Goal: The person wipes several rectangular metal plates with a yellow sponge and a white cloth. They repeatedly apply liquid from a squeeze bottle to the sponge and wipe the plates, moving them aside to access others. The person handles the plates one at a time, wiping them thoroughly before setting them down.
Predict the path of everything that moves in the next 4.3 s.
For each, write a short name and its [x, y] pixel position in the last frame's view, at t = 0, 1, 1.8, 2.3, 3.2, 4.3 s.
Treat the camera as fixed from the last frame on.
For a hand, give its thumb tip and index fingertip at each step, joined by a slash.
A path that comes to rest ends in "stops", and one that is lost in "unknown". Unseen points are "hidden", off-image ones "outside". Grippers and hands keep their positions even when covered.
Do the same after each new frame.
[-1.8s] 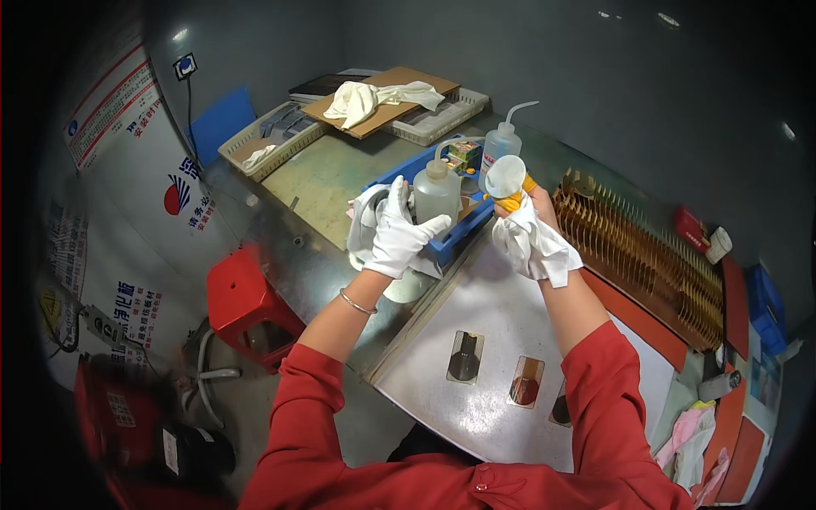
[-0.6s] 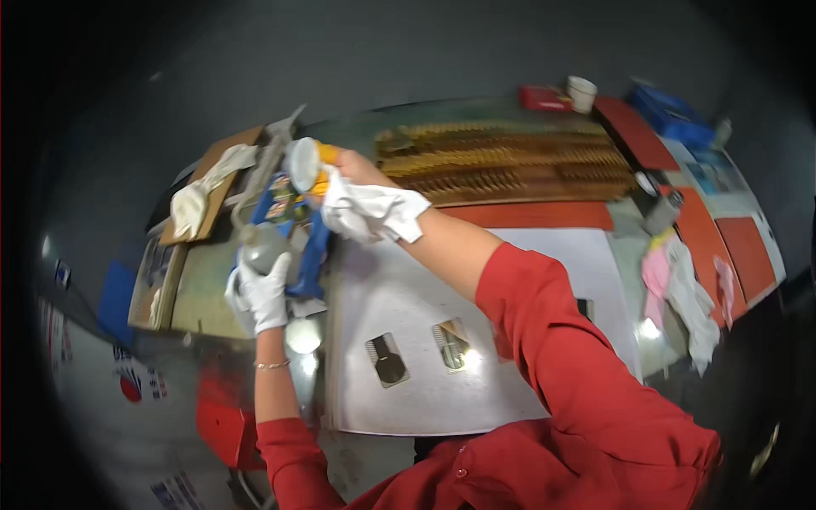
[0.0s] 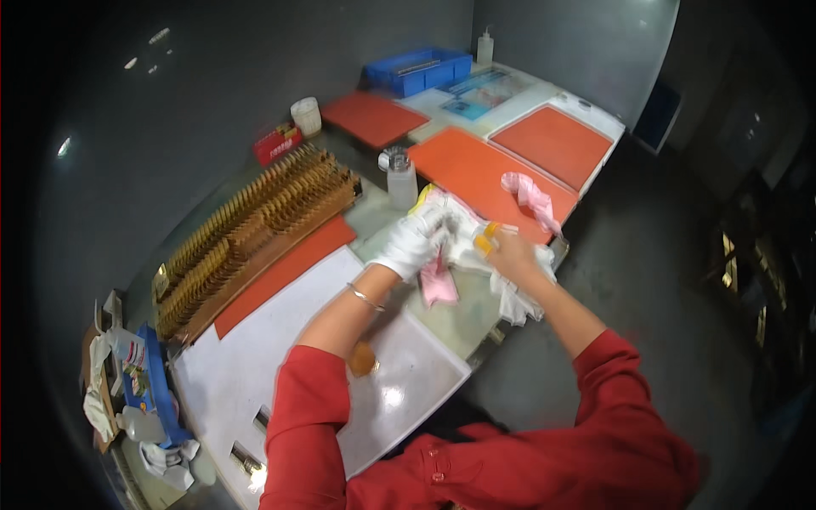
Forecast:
white wiping cloth with round pad: [516, 283] [534, 304] [404, 344] [404, 351] [422, 376] [373, 374]
left hand: [447, 238]/[452, 218] [405, 256]/[391, 217] [365, 369]/[323, 331] [365, 366]/[325, 327] [374, 376]/[330, 326] [335, 397]/[289, 361]
right hand: [480, 244]/[489, 237] [502, 256]/[512, 244] [347, 323]/[353, 315] [352, 327]/[358, 319] [372, 351]/[379, 342] [316, 352]/[322, 344]

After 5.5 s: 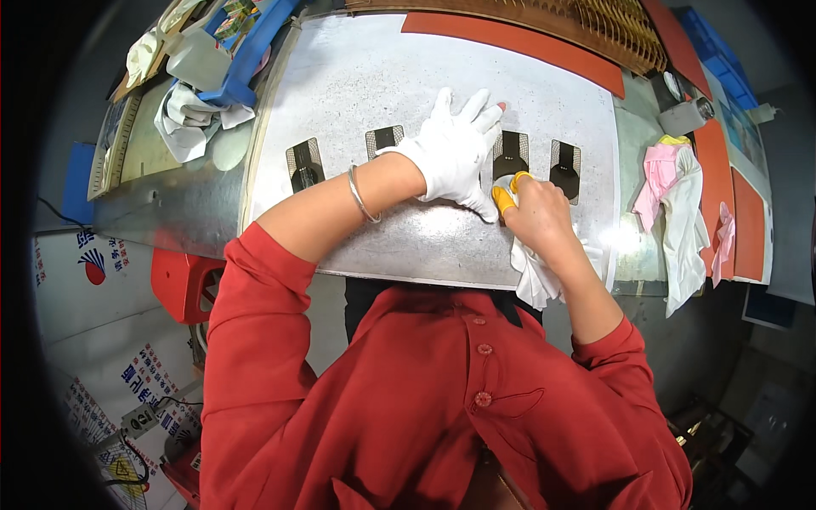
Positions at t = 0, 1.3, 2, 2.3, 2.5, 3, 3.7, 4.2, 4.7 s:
white wiping cloth with round pad: [535, 264] [496, 223] [501, 272] [495, 252] [450, 195] [441, 208] [454, 261] [400, 202] [369, 189]
left hand: [487, 212]/[496, 120] [448, 187]/[443, 121] [439, 206]/[445, 119] [396, 193]/[384, 114] [381, 193]/[360, 123] [389, 190]/[372, 126] [378, 206]/[375, 122] [309, 198]/[286, 130] [318, 202]/[287, 138]
right hand: [503, 196]/[520, 197] [464, 155]/[475, 152] [467, 211]/[480, 209] [450, 186]/[464, 180] [403, 131]/[414, 127] [397, 146]/[411, 143] [402, 199]/[419, 194] [335, 151]/[351, 140] [317, 145]/[328, 138]

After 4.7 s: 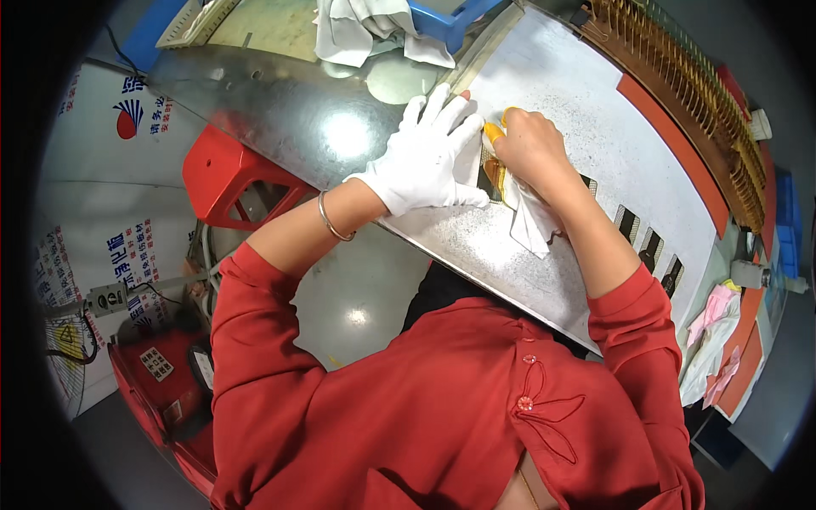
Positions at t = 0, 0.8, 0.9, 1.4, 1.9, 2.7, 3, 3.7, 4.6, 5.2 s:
white wiping cloth with round pad: [528, 212] [541, 266] [545, 271] [654, 399] [650, 383] stops
left hand: [479, 198]/[480, 115] [450, 216]/[495, 119] [441, 212]/[496, 115] [646, 301]/[692, 255] [648, 301]/[669, 281] [629, 282]/[670, 249] [641, 283]/[672, 262] [607, 265]/[640, 239] [565, 234]/[605, 203] [492, 209]/[535, 133]
right hand: [501, 139]/[509, 138] [471, 210]/[477, 206] [472, 233]/[478, 228] [684, 364]/[679, 357] [674, 348]/[669, 346] [675, 352]/[668, 351] [677, 352]/[671, 349] [675, 349]/[671, 342] [679, 348]/[678, 341] [681, 348]/[680, 341]

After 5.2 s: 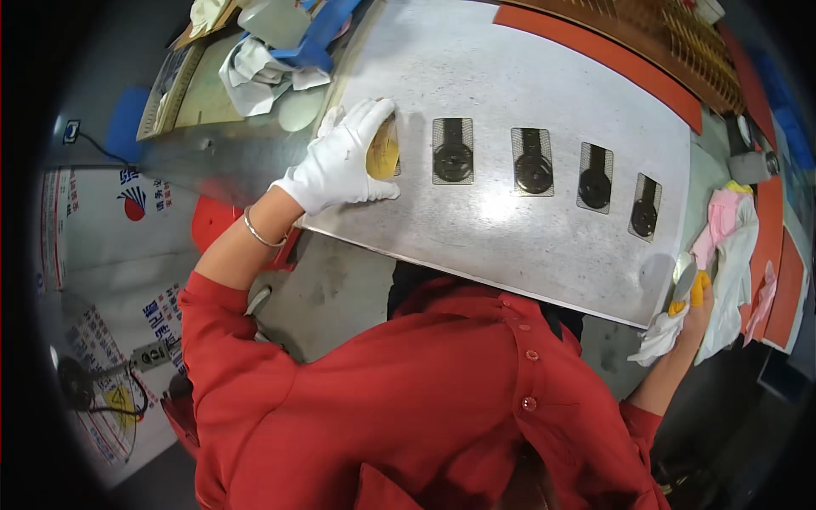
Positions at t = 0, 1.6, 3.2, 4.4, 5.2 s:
white wiping cloth with round pad: [663, 329] hidden [665, 325] [458, 233] [459, 250]
left hand: [390, 185]/[396, 103] [389, 132]/[405, 102] [391, 131]/[414, 100] [380, 153]/[389, 117] [383, 156]/[387, 115]

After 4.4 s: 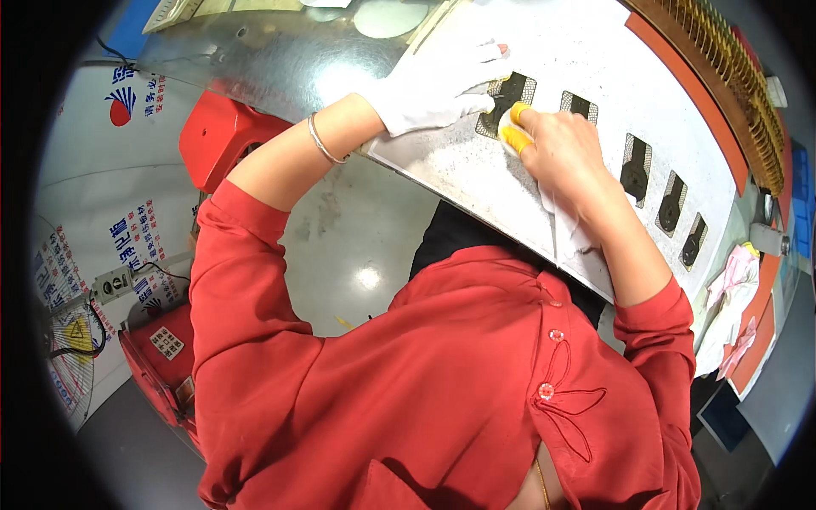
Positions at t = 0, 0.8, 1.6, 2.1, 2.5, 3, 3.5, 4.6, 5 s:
white wiping cloth with round pad: [561, 217] [557, 235] [584, 283] [597, 293] [700, 333] [708, 334] stops
small pale pink cloth: [737, 348] [737, 348] [737, 348] [737, 348] [737, 348] [733, 346] [732, 352] [771, 297] [731, 255]
left hand: [485, 100]/[510, 66] [489, 104]/[508, 63] [525, 91]/[548, 62] [560, 74]/[569, 73] [546, 78]/[540, 57] [514, 39]/[503, 30] [549, 53]/[520, 38] [513, 45]/[525, 32] [507, 66]/[512, 42]
right hand: [528, 138]/[525, 130] [527, 143]/[527, 136] [569, 252]/[572, 241] [585, 266]/[588, 264] [715, 289]/[720, 290] [751, 323]/[761, 321] [765, 337]/[768, 334] [788, 256]/[792, 249] unknown

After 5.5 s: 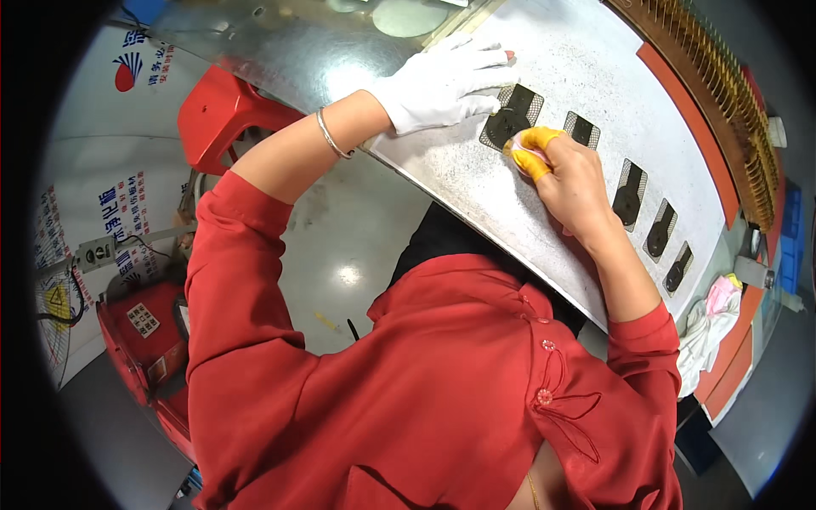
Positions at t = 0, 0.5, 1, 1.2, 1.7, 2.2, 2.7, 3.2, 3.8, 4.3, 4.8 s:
small pale pink cloth: [520, 148] [508, 139] [495, 140] [498, 140] [588, 290] [585, 287] [583, 287] [579, 283] [575, 280] [573, 280] [567, 276]
left hand: [491, 103]/[517, 74] [493, 105]/[514, 75] [496, 107]/[515, 76] [494, 105]/[515, 73] [505, 85]/[538, 66] [554, 99]/[576, 90] [583, 89]/[563, 82] [576, 67]/[556, 85] [608, 132]/[597, 111] [616, 141]/[619, 124] [618, 138]/[617, 115]
right hand: [523, 156]/[531, 146] [510, 146]/[513, 137] [498, 143]/[502, 132] [503, 146]/[506, 137] [572, 247]/[573, 237] [577, 272]/[580, 264] [578, 271]/[579, 267] [573, 275]/[576, 270] [573, 273]/[577, 265] [569, 272]/[574, 263] [565, 273]/[571, 266]

